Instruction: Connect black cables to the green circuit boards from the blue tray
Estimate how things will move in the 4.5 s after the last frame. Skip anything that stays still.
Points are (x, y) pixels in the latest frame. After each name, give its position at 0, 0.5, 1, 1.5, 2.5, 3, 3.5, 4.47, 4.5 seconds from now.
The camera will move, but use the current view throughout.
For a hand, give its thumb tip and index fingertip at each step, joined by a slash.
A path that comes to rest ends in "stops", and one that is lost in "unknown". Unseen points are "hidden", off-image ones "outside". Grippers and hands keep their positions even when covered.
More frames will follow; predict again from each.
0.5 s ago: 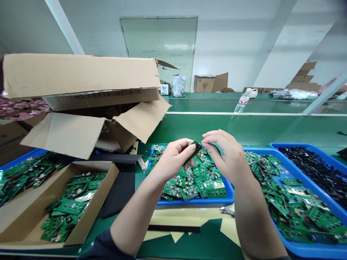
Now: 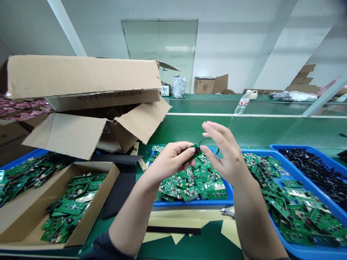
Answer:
green circuit board: (194, 149) (193, 150) (196, 150) (196, 147) (192, 142) (194, 143) (194, 143) (198, 147) (198, 147)
thin black strip: (208, 139) (206, 140) (207, 135) (208, 137) (195, 152) (198, 161) (198, 165) (210, 173) (210, 173)
left hand: (199, 150)/(194, 162) (197, 149)/(206, 153) (200, 154)/(207, 144) (200, 152)/(203, 140) (197, 148)/(197, 135) (198, 150)/(199, 135) (197, 149)/(200, 136) (201, 159)/(202, 142) (201, 159)/(202, 142)
right hand: (205, 147)/(200, 132) (210, 149)/(207, 152) (208, 148)/(206, 152) (204, 150)/(203, 152) (207, 157)/(197, 158) (201, 150)/(198, 158) (201, 151)/(201, 153) (201, 154)/(206, 159) (200, 154)/(206, 158)

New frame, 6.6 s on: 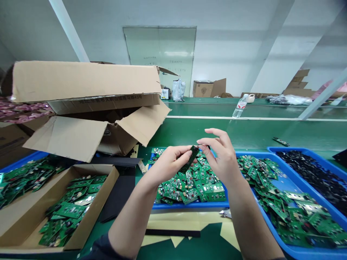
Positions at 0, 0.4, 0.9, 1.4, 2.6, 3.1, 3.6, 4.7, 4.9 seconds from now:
green circuit board: (190, 158) (188, 152) (194, 151) (190, 147) (194, 153) (184, 150) (198, 152) hidden hidden
thin black strip: (200, 146) (203, 138) (207, 137) (201, 156) (197, 151) (216, 138) (201, 130) (268, 150) (237, 141)
left hand: (195, 153)/(199, 163) (194, 155)/(200, 142) (197, 157)/(201, 146) (195, 153)/(197, 140) (196, 154)/(204, 150) (186, 143)/(187, 136) (194, 148)/(192, 147) (176, 164)/(175, 159) (174, 166)/(174, 157)
right hand: (202, 146)/(197, 143) (214, 143)/(211, 146) (205, 150)/(203, 155) (214, 154)/(207, 154) (198, 155)/(202, 163) (214, 141)/(214, 139) (202, 155)/(203, 129) (256, 151)/(265, 145) (237, 150)/(241, 141)

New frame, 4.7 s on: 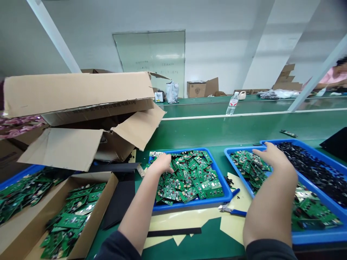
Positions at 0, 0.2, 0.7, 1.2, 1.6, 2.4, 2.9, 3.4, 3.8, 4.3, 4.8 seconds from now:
thin black strip: (259, 144) (230, 138) (185, 134) (185, 135) (185, 138) (186, 148) (187, 148) (185, 146) (183, 145) (189, 145) (193, 144)
green circuit board: hidden (170, 160) (176, 145) (185, 155) (188, 159) (175, 147) (176, 149) (174, 147) (173, 145) (179, 148) (177, 150)
left hand: (174, 165)/(172, 160) (172, 167)/(172, 159) (184, 149)/(175, 137) (188, 161)/(180, 158) (198, 169)/(194, 166) (188, 149)/(183, 153) (189, 152)/(182, 157) (187, 149)/(179, 154) (185, 144)/(180, 151) (187, 145)/(188, 146) (182, 145)/(187, 141)
right hand: (248, 147)/(256, 139) (230, 146)/(233, 138) (185, 157)/(189, 132) (193, 155)/(188, 133) (194, 159)/(187, 135) (193, 152)/(183, 149) (197, 147)/(186, 148) (193, 147)/(187, 138) (186, 148)/(184, 148) (191, 143)/(189, 144) (195, 143)/(194, 144)

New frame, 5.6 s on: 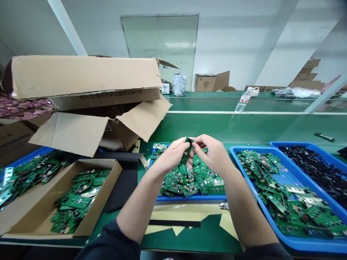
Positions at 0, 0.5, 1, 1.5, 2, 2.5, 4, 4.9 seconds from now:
thin black strip: (191, 146) (192, 146) (193, 143) (201, 143) (201, 141) (201, 144) (198, 136) (203, 148)
green circuit board: (187, 149) (187, 149) (189, 149) (192, 152) (191, 152) (196, 155) (193, 145) (196, 143)
left hand: (192, 144)/(198, 147) (193, 143)/(195, 149) (192, 142)/(192, 151) (197, 144)/(197, 157) (197, 143)/(195, 158) (204, 147)/(202, 162) (201, 145)/(204, 144) (195, 147)/(201, 137)
right hand: (195, 145)/(194, 148) (195, 145)/(194, 149) (198, 143)/(197, 147) (207, 137)/(204, 135) (207, 141)/(203, 142) (204, 141)/(197, 142) (202, 143)/(199, 146) (204, 148)/(205, 153)

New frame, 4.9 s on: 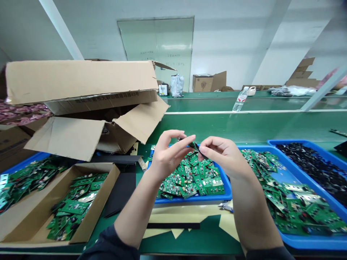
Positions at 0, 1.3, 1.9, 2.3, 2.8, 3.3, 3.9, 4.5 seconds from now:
thin black strip: (198, 149) (200, 154) (196, 146) (193, 144) (194, 143) (196, 143) (198, 143) (201, 148)
green circuit board: (191, 144) (193, 146) (193, 145) (193, 151) (193, 155) (191, 156) (192, 150) (192, 155)
left hand: (191, 148)/(196, 138) (200, 156)/(201, 140) (198, 151)/(201, 139) (196, 148)/(198, 134) (195, 149)/(200, 141) (195, 151)/(199, 156) (196, 160)/(200, 145) (197, 163)/(203, 145)
right hand: (199, 149)/(201, 154) (197, 149)/(200, 153) (198, 146)/(200, 139) (197, 147)/(196, 149) (202, 143)/(201, 147) (202, 142)/(199, 144) (198, 152)/(199, 153) (197, 155)/(198, 157)

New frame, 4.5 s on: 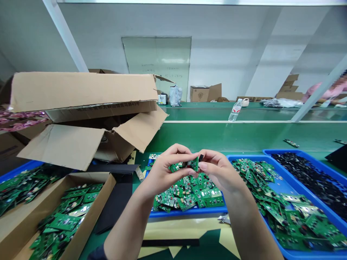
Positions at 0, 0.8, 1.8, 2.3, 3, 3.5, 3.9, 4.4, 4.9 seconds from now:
thin black strip: (201, 157) (199, 155) (199, 159) (192, 154) (198, 159) (195, 160) (195, 155) hidden hidden
green circuit board: (191, 165) (190, 162) (191, 161) (184, 154) (190, 158) (189, 157) (192, 155) (192, 168) (234, 155)
left hand: (196, 173)/(202, 155) (192, 169)/(200, 154) (193, 168)/(202, 155) (189, 161)/(193, 145) (193, 164)/(199, 150) (193, 164)/(196, 150) (196, 160)/(198, 153) (197, 155)/(197, 167) (176, 146)/(178, 144)
right hand: (197, 164)/(197, 167) (198, 163)/(197, 160) (204, 164)/(200, 168) (204, 165)/(198, 162) (198, 163)/(201, 168) (196, 163)/(197, 167) (196, 155)/(199, 161) (197, 152)/(194, 155) (229, 145)/(231, 148)

